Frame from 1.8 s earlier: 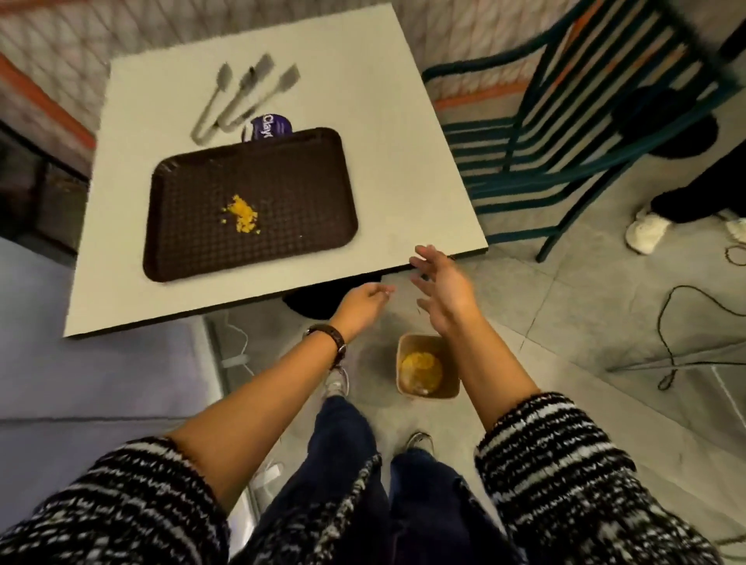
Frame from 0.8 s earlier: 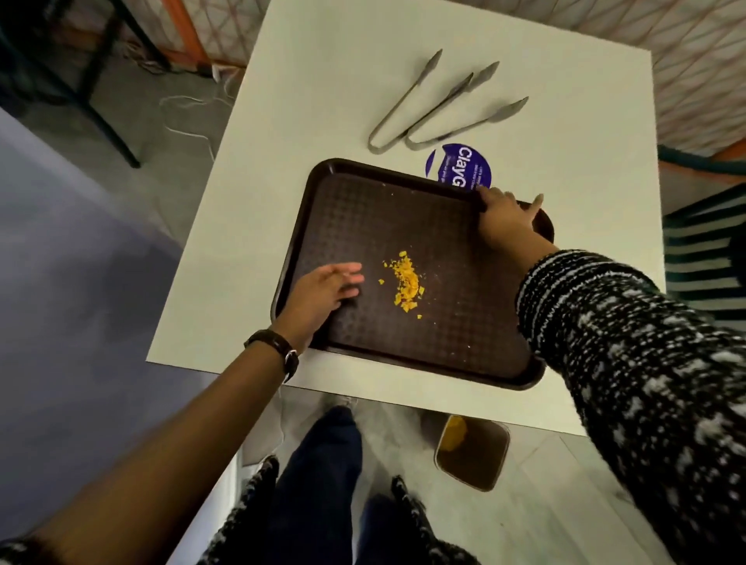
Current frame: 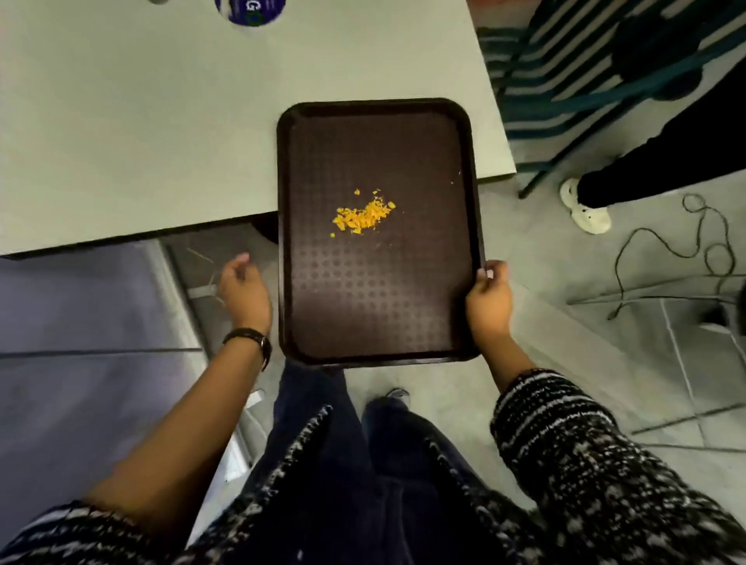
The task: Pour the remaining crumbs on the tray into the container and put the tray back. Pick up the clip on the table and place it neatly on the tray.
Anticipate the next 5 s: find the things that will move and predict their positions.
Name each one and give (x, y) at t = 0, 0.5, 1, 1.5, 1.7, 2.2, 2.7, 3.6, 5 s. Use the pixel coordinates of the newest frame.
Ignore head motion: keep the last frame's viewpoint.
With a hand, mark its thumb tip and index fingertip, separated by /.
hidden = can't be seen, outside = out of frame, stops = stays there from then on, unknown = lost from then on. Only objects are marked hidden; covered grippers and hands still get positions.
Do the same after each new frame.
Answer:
brown plastic tray: (379, 233) (517, 330) (452, 345) (438, 341) (436, 331) (433, 323) (494, 343) (318, 247) (188, 130)
left hand: (250, 266)/(252, 257) (413, 345)/(407, 333) (365, 367)/(379, 344) (366, 370)/(368, 358) (371, 366)/(370, 358) (382, 370)/(388, 369) (403, 354)/(409, 349) (142, 326)/(153, 309) (89, 219)/(76, 197)
right hand: (485, 271)/(484, 270) (608, 424)/(602, 420) (518, 384)/(517, 380) (497, 348)/(499, 341) (493, 339)/(496, 328) (482, 312)/(479, 302) (596, 360)/(582, 351) (463, 250)/(446, 229) (324, 119)/(324, 97)

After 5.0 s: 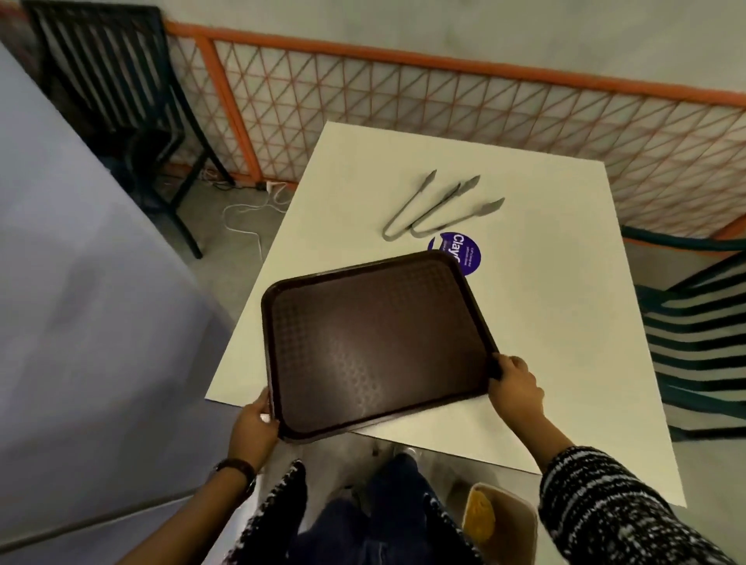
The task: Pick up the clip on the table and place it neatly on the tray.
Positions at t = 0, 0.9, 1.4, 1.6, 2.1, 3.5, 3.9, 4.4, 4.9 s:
brown plastic tray: (375, 344) (394, 301) (398, 294) stops
metal tongs: (420, 207) (420, 207) (420, 207) (420, 207) (420, 207) (364, 234) (348, 263) (347, 277) (347, 284)
metal tongs: (456, 210) (456, 210) (456, 210) (456, 210) (456, 210) (442, 298) (440, 298) (439, 294) (434, 288)
left hand: (284, 407)/(282, 380) (284, 311)/(297, 291) (286, 308)/(302, 286) (292, 307)/(292, 286) (368, 216)/(372, 209) (342, 259)/(347, 241) (329, 289)/(330, 275) (329, 304)/(331, 291) (330, 312)/(332, 298)
right hand: (494, 381)/(495, 357) (496, 370)/(493, 344) (500, 361)/(497, 335) (495, 351)/(505, 336) (467, 225)/(470, 234) (456, 300)/(454, 308) (448, 304)/(458, 306) (443, 319)/(446, 317) (438, 312)/(441, 311)

